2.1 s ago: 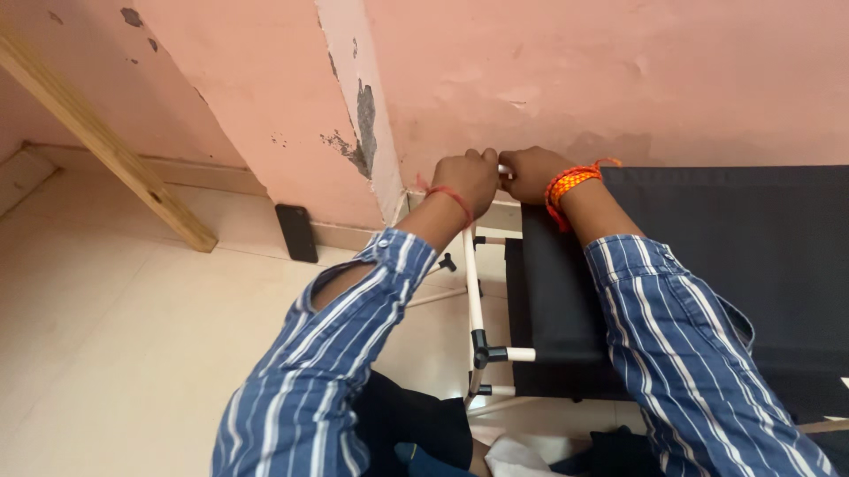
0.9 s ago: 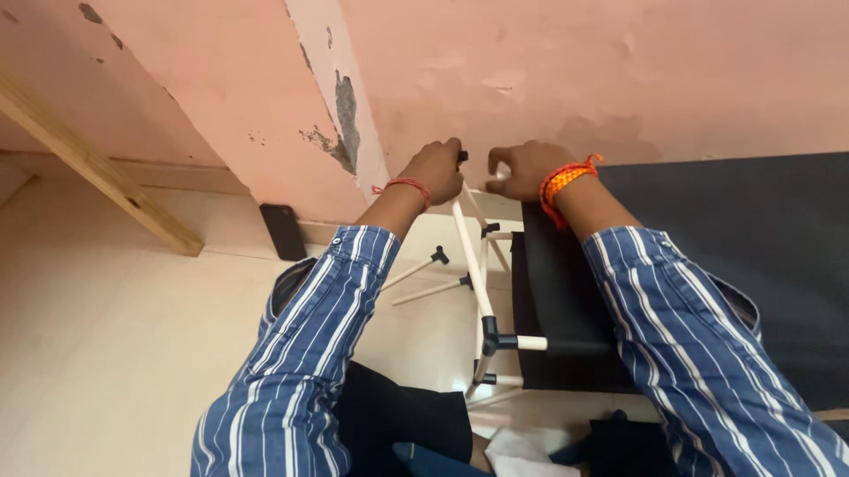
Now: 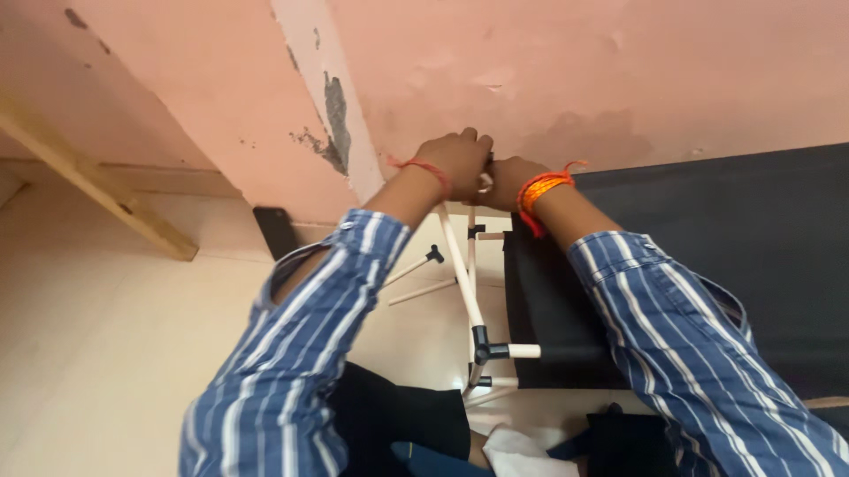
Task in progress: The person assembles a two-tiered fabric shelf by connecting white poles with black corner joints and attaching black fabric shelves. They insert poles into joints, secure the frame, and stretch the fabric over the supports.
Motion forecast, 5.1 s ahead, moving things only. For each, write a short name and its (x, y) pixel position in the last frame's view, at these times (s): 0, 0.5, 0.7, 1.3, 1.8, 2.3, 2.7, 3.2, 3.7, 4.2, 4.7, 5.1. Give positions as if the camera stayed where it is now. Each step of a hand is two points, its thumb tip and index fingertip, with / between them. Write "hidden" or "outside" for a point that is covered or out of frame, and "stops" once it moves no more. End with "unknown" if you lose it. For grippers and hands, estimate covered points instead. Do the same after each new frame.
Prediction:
two-tier black fabric shelf rack: (703, 265) (715, 271) (712, 268) (704, 265) (703, 264) (710, 269) (707, 273) (688, 281) (690, 281) (689, 282) (681, 283) (692, 278)
black corner joint: (488, 156) (479, 151) (476, 149) (480, 141) (479, 136) (449, 135) (467, 251) (467, 251) (467, 251) (467, 251) (437, 155) (488, 121)
left hand: (475, 188)/(483, 154) (478, 177)/(468, 147) (475, 163)/(461, 143) (483, 152)/(462, 153) (476, 136)/(466, 141) (446, 133)/(451, 139) (446, 153)/(456, 148) (380, 268)/(383, 254) (475, 257)/(477, 242) (482, 250)/(482, 238) (438, 175)/(432, 168) (475, 148)/(479, 129)
right hand: (484, 193)/(499, 191) (459, 180)/(474, 180) (456, 182)/(473, 184) (460, 180)/(473, 188) (459, 181)/(475, 190) (463, 182)/(477, 183) (470, 180)/(468, 163) (477, 181)/(481, 177) (489, 182)/(492, 174) (484, 179)/(485, 178) (479, 182)/(479, 181) (473, 181)/(479, 178)

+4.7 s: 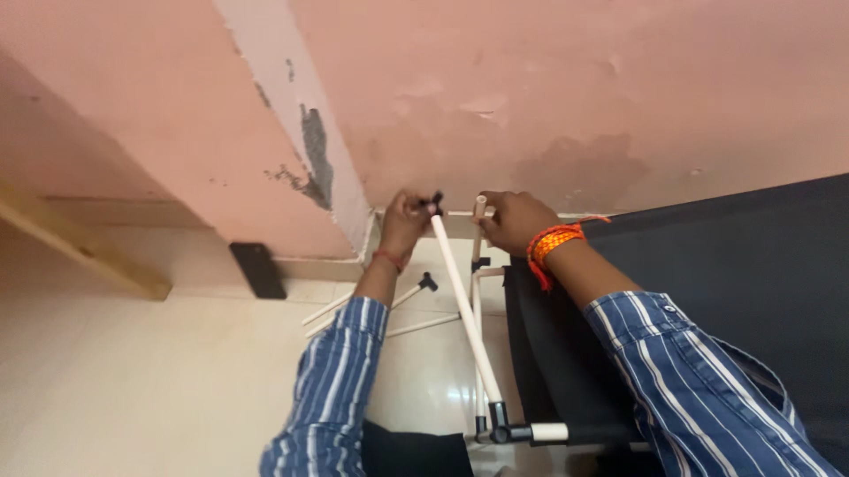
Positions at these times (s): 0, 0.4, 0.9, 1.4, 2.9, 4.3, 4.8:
two-tier black fabric shelf rack: (703, 325) (711, 314) (698, 311) (697, 308) (710, 303) (736, 297) (751, 307)
black corner joint: (436, 203) (507, 201) (538, 213) (521, 198) (526, 213) (531, 231) (529, 253)
left hand: (433, 207)/(426, 200) (474, 187)/(477, 168) (475, 203)/(485, 177) (460, 183)/(466, 159) (481, 201)/(476, 183) (510, 211)/(495, 196) (475, 192)/(433, 176)
right hand: (479, 220)/(479, 218) (473, 219)/(477, 213) (473, 217)/(474, 216) (473, 219)/(479, 215) (475, 220)/(477, 221) (522, 193)/(516, 186) (523, 199)/(503, 180)

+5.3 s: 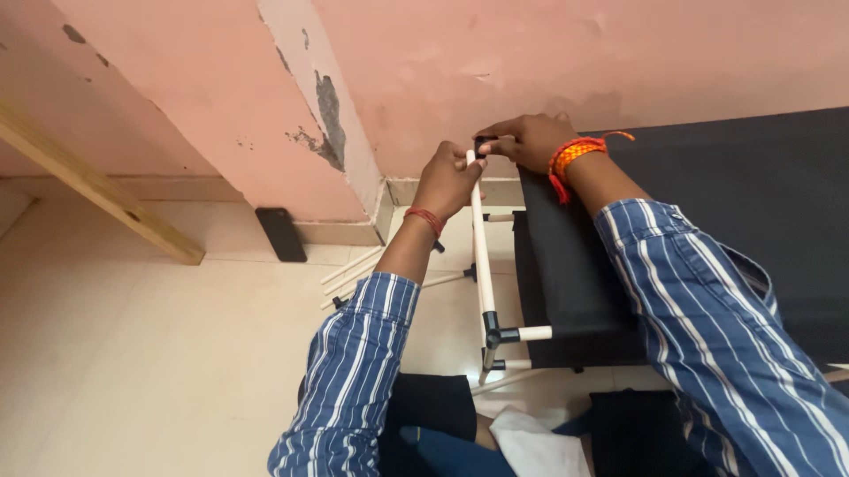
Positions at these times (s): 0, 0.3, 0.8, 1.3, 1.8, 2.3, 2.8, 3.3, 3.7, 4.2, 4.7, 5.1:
black corner joint: (482, 142) (481, 141) (485, 145) (480, 140) (481, 147) (480, 151) (468, 147) (466, 155) (478, 153) (484, 152) stops
left hand: (482, 164)/(467, 160) (489, 171)/(477, 161) (490, 169)/(478, 140) (491, 173)/(471, 144) (489, 175)/(473, 136) (499, 183)/(474, 136) (482, 185)/(463, 142) (481, 185)/(469, 144) (492, 184)/(482, 144) (494, 179)/(485, 143) stops
right hand: (481, 151)/(483, 141) (479, 145)/(481, 137) (493, 155)/(477, 141) (490, 146)/(485, 139) (494, 153)/(484, 145) (494, 170)/(481, 142) (508, 163)/(509, 149) (502, 157)/(505, 146) (504, 155)/(511, 148) (509, 153)/(514, 146) (513, 153)/(510, 147) (507, 158)/(513, 134)

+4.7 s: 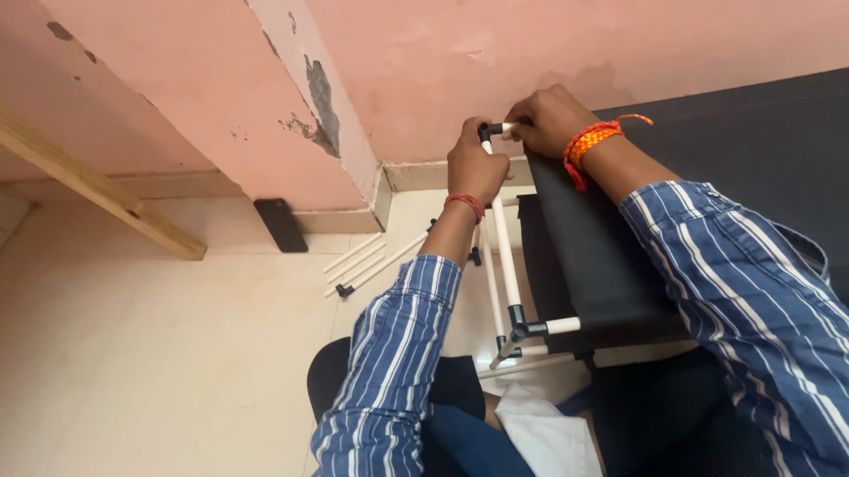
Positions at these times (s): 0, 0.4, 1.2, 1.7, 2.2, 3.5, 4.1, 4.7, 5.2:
two-tier black fabric shelf rack: (710, 212) (717, 212) (719, 214) (703, 227) (706, 233) (734, 218) (665, 187) (573, 151) (560, 144)
black corner joint: (488, 130) (487, 130) (363, 66) stops
left hand: (495, 156)/(487, 122) (499, 155)/(486, 121) (489, 213)/(475, 196) (486, 209)/(477, 193) (494, 207)/(482, 191) (469, 279)/(454, 251) (461, 303)/(460, 291) (399, 254)/(392, 240) (399, 261)/(356, 250)
right hand: (512, 126)/(509, 120) (506, 131)/(511, 106) (511, 222)/(512, 202) (503, 214)/(499, 205) (510, 208)/(503, 205) (664, 285)/(666, 272) (818, 286)/outside (730, 259)/(756, 239) (711, 275)/(748, 243)

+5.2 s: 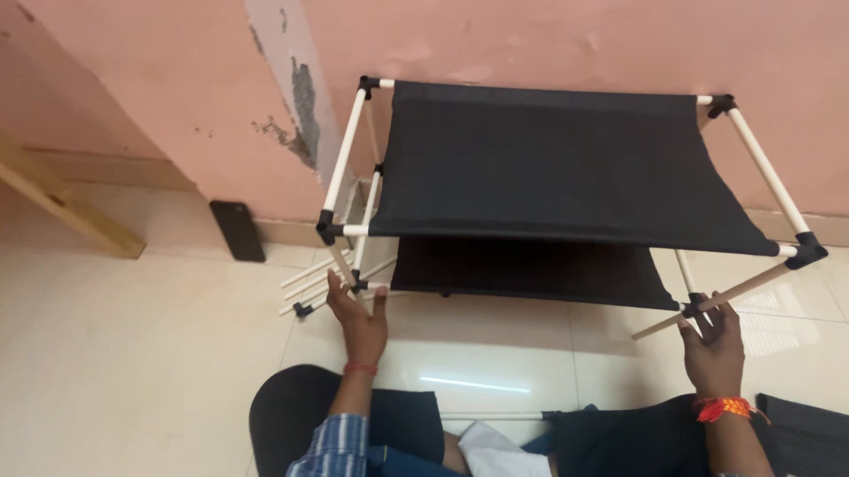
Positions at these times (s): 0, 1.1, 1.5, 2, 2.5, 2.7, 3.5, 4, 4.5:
white pole with one black joint: (496, 416) (459, 350) (476, 368) (509, 394) (541, 359) (545, 347) (544, 341) (547, 335) (510, 305)
white cloth: (501, 452) outside hidden hidden hidden hidden hidden hidden hidden
left hand: (380, 288)/(334, 274) (444, 352)/(450, 352) (473, 366)/(473, 353) (488, 415)/(496, 397) (506, 388)/(507, 370) (512, 371)/(508, 372) (506, 366)/(505, 366) (508, 371)/(515, 362) (455, 370)/(476, 330)
right hand: (680, 321)/(713, 294) outside outside outside/(682, 448) (572, 323)/(573, 297) (571, 321)/(577, 300) (588, 316)/(586, 316) (588, 311)/(592, 288) (573, 330)/(576, 300)

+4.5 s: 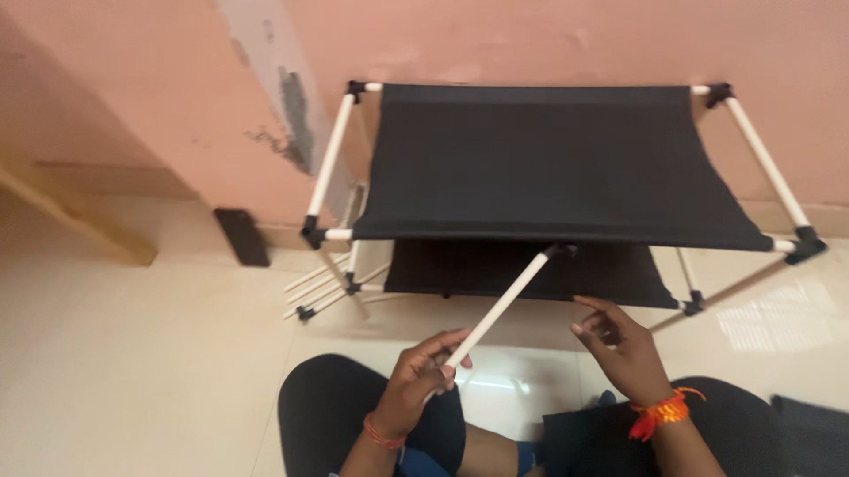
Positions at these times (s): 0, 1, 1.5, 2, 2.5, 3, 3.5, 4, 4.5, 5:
two-tier black fabric shelf rack: (544, 188) (564, 196) (595, 193) (586, 188) stops
white pole with one black joint: (503, 306) (380, 391) (507, 397) (448, 367) stops
white pole with two black joints: (348, 289) (348, 289) (348, 289) (348, 289) (355, 286) (375, 287) (355, 309) (462, 367) (466, 366) (464, 354)
short white pole: (310, 277) (310, 277) (310, 277) (310, 277) (330, 272) (347, 283) (367, 296) (484, 357) (491, 339) (510, 313)
short white pole: (313, 286) (313, 286) (313, 286) (313, 286) (337, 282) (351, 293) (366, 305) (485, 366) (494, 352) (495, 336)
short white pole: (313, 301) (313, 301) (313, 301) (313, 301) (314, 300) (343, 308) (375, 317) (480, 374) (492, 357) (524, 330)
left hand: (450, 373)/(472, 332) (366, 411)/(382, 351) (463, 389)/(467, 375) (334, 303)/(315, 281) (333, 292)/(323, 278) (370, 303)/(362, 292) (390, 309)/(385, 305) (497, 373)/(500, 367) (503, 385)/(492, 382) (509, 357)/(501, 334)
right hand: (574, 331)/(577, 300) (559, 316)/(556, 294) (577, 311)/(576, 290) (586, 319)/(595, 291) (554, 376)/(556, 352) (544, 389)/(544, 367) (514, 393)/(516, 366) (504, 393)/(506, 362) (526, 352)/(527, 346) (516, 346)/(503, 363)

